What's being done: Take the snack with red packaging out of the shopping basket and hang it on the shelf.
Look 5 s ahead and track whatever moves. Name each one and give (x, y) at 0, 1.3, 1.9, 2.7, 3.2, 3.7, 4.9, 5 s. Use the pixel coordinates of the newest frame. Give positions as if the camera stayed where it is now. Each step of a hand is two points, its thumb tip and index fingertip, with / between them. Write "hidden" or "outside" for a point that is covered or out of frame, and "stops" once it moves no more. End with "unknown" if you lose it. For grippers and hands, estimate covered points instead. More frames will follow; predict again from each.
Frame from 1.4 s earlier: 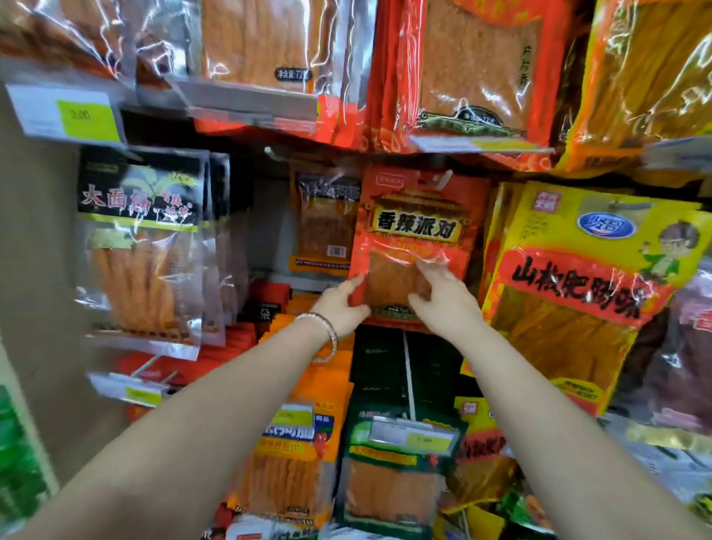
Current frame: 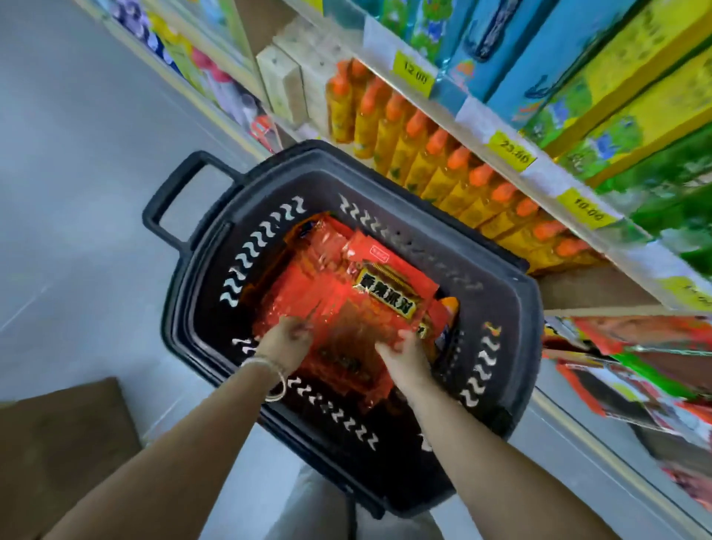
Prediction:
red spicy snack packet: (369, 315) (340, 299) (309, 307) (622, 335) hidden hidden hidden hidden
red spicy snack packet: (428, 328) (411, 312) (394, 335) outside hidden hidden hidden hidden
left hand: (306, 335)/(314, 328) (324, 285)/(311, 288) (294, 298)/(293, 291) (642, 373)/(630, 410) unknown
right hand: (374, 341)/(396, 332) (383, 292)/(384, 300) (390, 328)/(422, 334) outside unknown

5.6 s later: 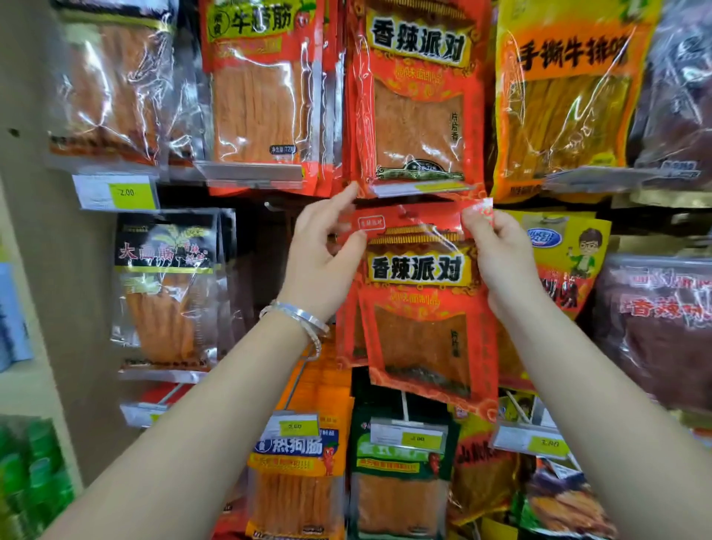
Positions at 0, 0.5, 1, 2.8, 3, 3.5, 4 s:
red spicy snack packet: (426, 303) (410, 304) (400, 293) hidden hidden hidden hidden
left hand: (358, 231)/(360, 181) (369, 236)/(371, 184) (355, 307)/(363, 267) outside outside outside outside
right hand: (464, 207)/(455, 225) (452, 210)/(435, 222) (429, 290)/(451, 243) outside outside outside outside

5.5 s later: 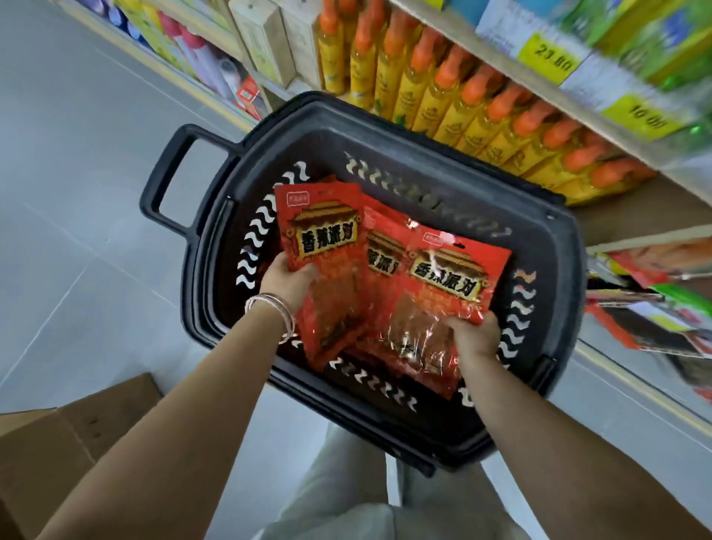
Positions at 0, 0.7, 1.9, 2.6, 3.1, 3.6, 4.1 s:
red spicy snack packet: (439, 306) outside hidden hidden hidden hidden hidden
red spicy snack packet: (328, 271) outside hidden hidden hidden hidden hidden
left hand: (317, 267)/(314, 257) outside unknown
right hand: (442, 315)/(463, 313) outside unknown

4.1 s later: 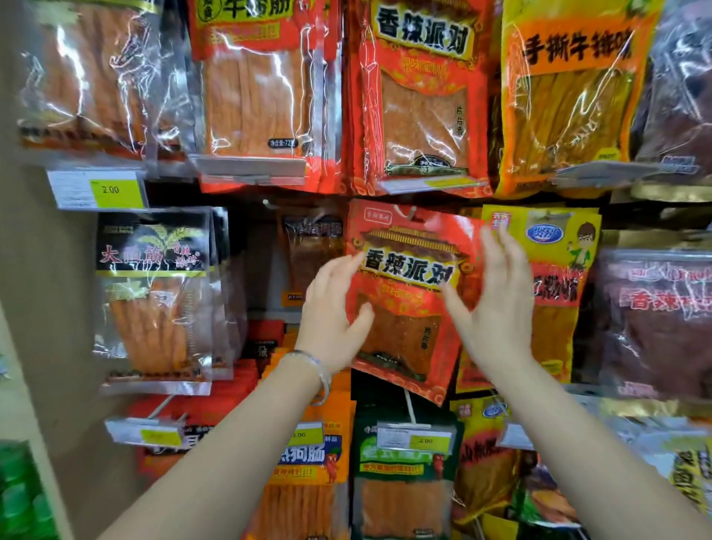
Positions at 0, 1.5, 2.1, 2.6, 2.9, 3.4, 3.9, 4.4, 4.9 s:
red spicy snack packet: (407, 298) (396, 284) stops
left hand: (366, 301)/(361, 251) outside outside outside outside outside outside outside outside
right hand: (444, 280)/(486, 229) outside outside outside outside outside outside outside outside

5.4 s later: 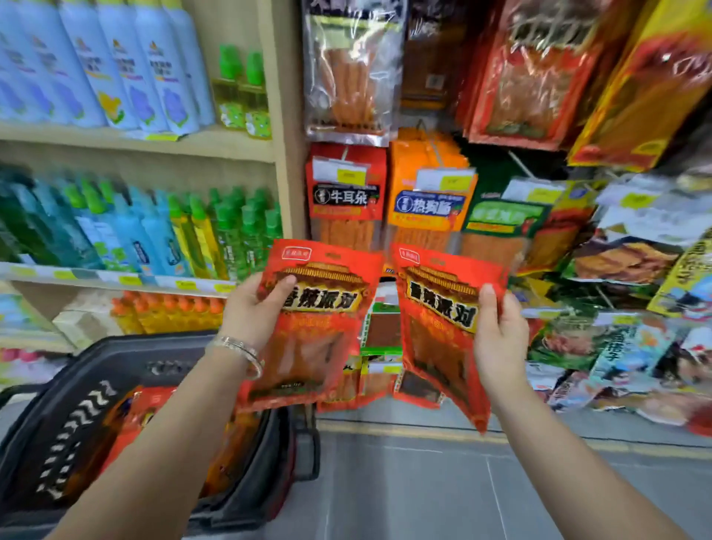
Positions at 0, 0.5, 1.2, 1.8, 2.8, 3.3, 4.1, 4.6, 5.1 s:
red spicy snack packet: (447, 328) (586, 190) (599, 71) outside hidden hidden hidden hidden hidden
red spicy snack packet: (314, 323) (423, 198) (473, 126) (506, 122) (533, 105) (509, 98) stops
left hand: (294, 277)/(295, 282) (446, 97)/(440, 119) outside/(498, 15) outside/(552, 12) outside (513, 111)/(527, 55) (506, 125)/(504, 80) (382, 273)/(384, 265) (162, 451)/(168, 443)
right hand: (485, 286)/(474, 300) (675, 108)/(638, 139) outside outside outside (550, 120)/(575, 71) (536, 101)/(551, 63) (428, 268)/(426, 256) (247, 435)/(246, 423)

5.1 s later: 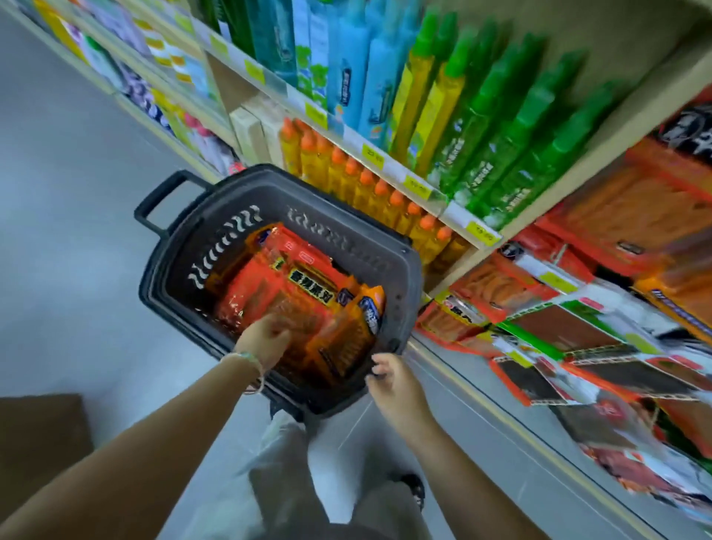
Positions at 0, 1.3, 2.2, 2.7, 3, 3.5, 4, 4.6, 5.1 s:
red spicy snack packet: (295, 306) (292, 277) (247, 255) (291, 204) (417, 252) outside hidden hidden hidden
red spicy snack packet: hidden hidden (306, 296) (371, 277) (518, 344) outside hidden hidden hidden
left hand: (286, 332)/(293, 326) (275, 290)/(267, 288) (230, 251)/(231, 265) (283, 223)/(285, 226) (404, 229)/(396, 252) outside unknown
right hand: (366, 376)/(368, 358) (276, 292)/(307, 295) (318, 296)/(325, 306) (385, 288)/(372, 305) (559, 365)/(552, 395) outside unknown

